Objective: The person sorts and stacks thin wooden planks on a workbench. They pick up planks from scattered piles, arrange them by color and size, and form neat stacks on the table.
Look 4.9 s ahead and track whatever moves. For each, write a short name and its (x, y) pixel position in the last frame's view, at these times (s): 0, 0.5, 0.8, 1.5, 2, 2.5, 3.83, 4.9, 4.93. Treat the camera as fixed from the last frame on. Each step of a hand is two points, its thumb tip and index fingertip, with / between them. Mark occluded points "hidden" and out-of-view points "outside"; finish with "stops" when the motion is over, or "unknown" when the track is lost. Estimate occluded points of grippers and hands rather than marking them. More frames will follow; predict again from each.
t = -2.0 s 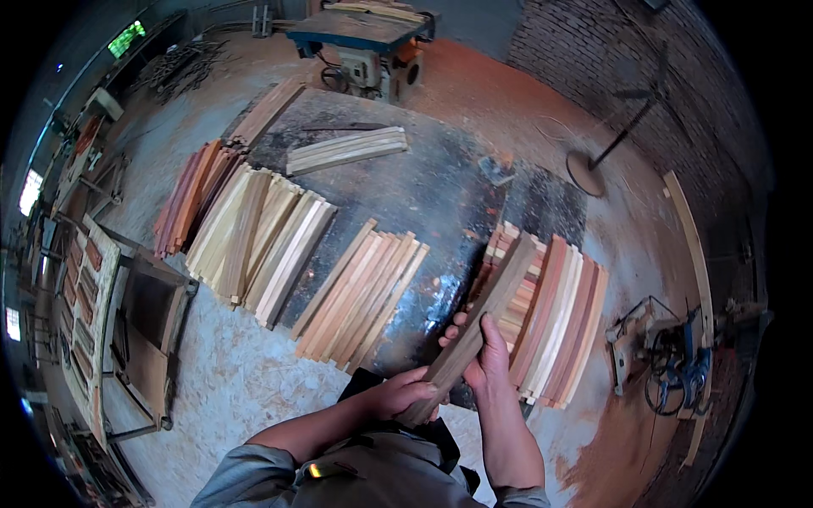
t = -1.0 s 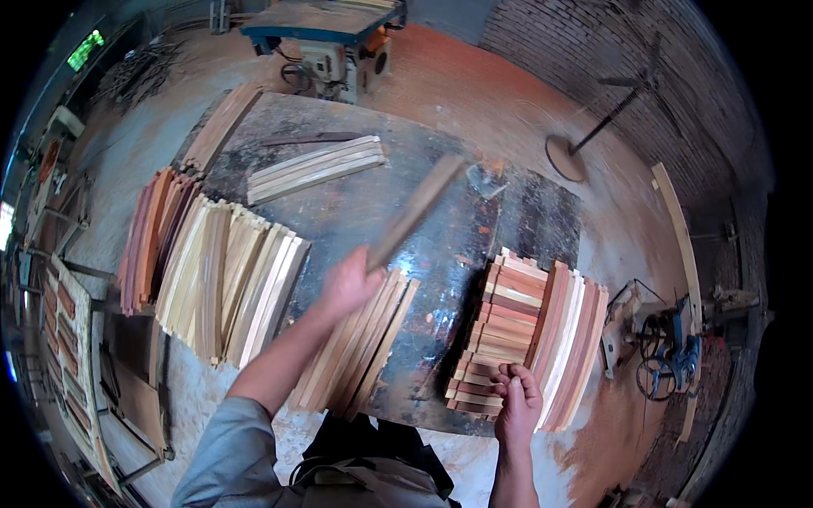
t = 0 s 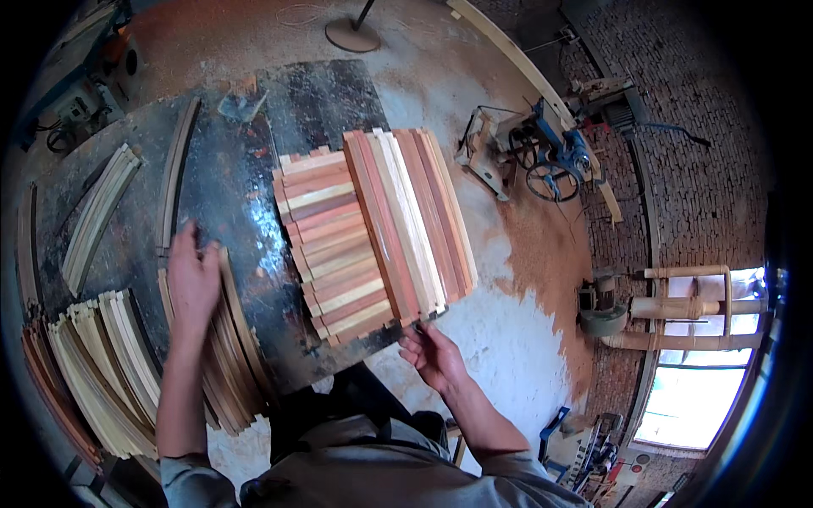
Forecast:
reddish wooden planks: (380, 226) (374, 228) (369, 234) (369, 288) (369, 298) (375, 304) (49, 423) hidden hidden
left hand: (213, 247)/(196, 227) (393, 310)/(368, 285) (385, 296)/(360, 284) (376, 358)/(359, 340) (352, 359)/(352, 343) (361, 360)/(350, 338) (79, 435)/(76, 443) (101, 389)/(96, 372) (101, 389)/(96, 372)
right hand: (430, 325)/(416, 326) (401, 317)/(383, 316) (384, 325)/(375, 325) (362, 314)/(353, 302) (374, 313)/(354, 316) (357, 319)/(338, 318) (348, 331)/(340, 323) (406, 336)/(399, 339) (402, 337)/(396, 338)

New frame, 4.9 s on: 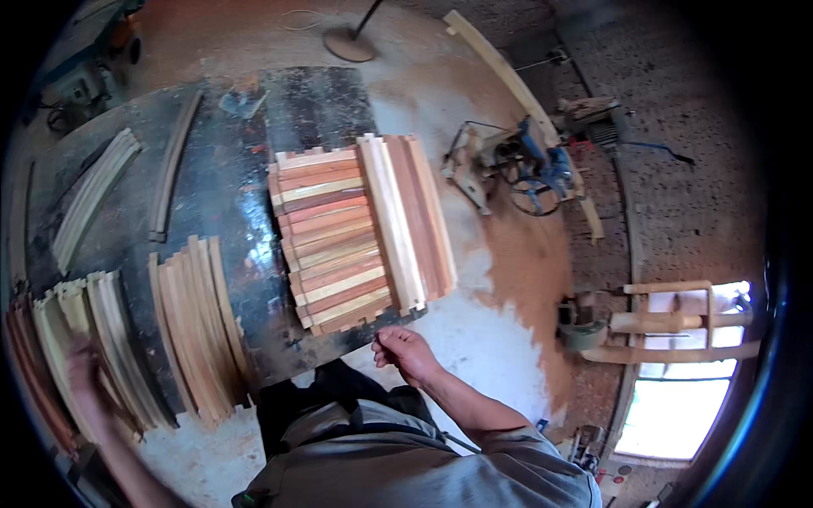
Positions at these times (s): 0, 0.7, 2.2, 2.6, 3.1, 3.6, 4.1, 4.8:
pale cream wooden planks: (393, 222) (393, 222) (393, 222) (393, 230) (388, 237) (389, 256) (390, 269) (387, 275)
left hand: (83, 358)/(80, 340) (368, 333)/(359, 302) (383, 320)/(371, 299) (385, 302)/(373, 291) (366, 304)/(372, 306) (365, 319)/(372, 320) (370, 329)/(378, 329) (375, 336)/(374, 331)
right hand: (383, 333)/(377, 335) (383, 324)/(371, 324) (408, 315)/(404, 313) (396, 300)/(395, 300) (398, 300)/(389, 303) (397, 323)/(381, 330) (398, 339)/(384, 349) (384, 365)/(384, 353)

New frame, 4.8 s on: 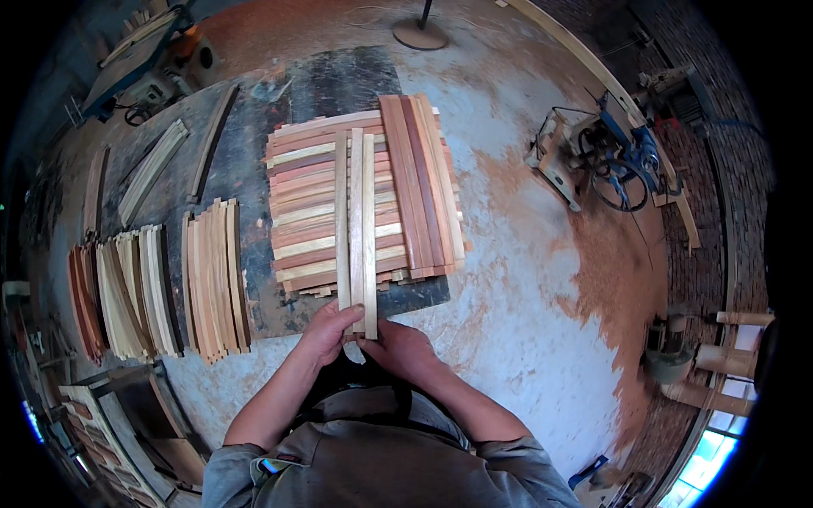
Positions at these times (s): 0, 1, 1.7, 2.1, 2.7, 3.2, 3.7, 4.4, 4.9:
pale cream wooden planks: (357, 234) (357, 244) (317, 228) (261, 226) (223, 250) (234, 268) (211, 280) (228, 273) (251, 267)
left hand: (360, 308)/(366, 303) (365, 330)/(375, 320) (325, 333)/(303, 300) (279, 332)/(238, 297) (251, 331)/(232, 314) (248, 344)/(239, 324) (209, 353)/(202, 334) (235, 343)/(217, 324) (247, 341)/(231, 319)
right hand: (360, 341)/(375, 331) (362, 271)/(353, 272) (305, 277)/(301, 263) (254, 288)/(250, 272) (238, 272)/(241, 257) (235, 287)/(237, 285) (255, 280)/(252, 292) (229, 295)/(229, 293) (246, 293)/(249, 286)

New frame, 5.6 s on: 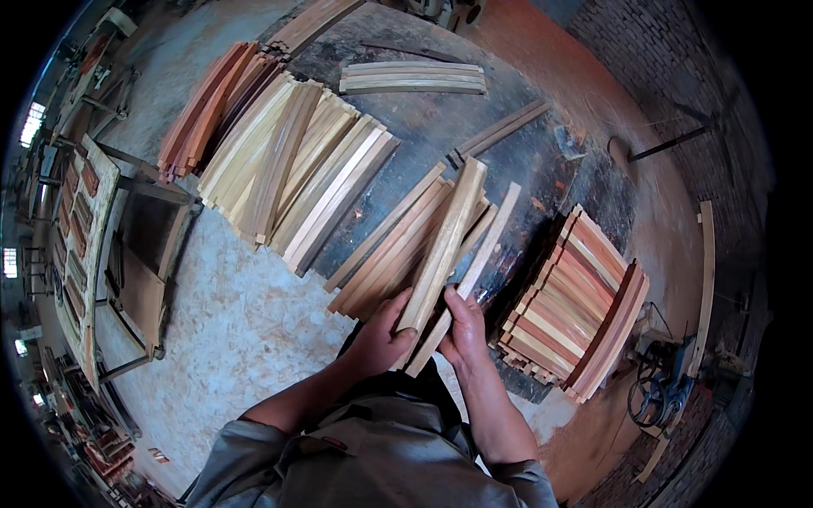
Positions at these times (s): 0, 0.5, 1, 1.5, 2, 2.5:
pale cream wooden planks: (451, 260) (442, 245) (379, 187) (335, 175) (335, 183) (335, 183)
tan wooden planks: (280, 161) (280, 161) (280, 161) (280, 161) (291, 140) (285, 141)
left hand: (411, 331)/(409, 291) (412, 337)/(401, 284) (357, 264)/(331, 228) (313, 239)/(294, 210) (291, 202)/(266, 175) (280, 183)/(262, 165)
right hand: (449, 289)/(442, 283) (420, 275)/(418, 264) (412, 264)/(409, 245) (496, 327)/(489, 312) (515, 351)/(510, 334) (517, 358)/(512, 346)

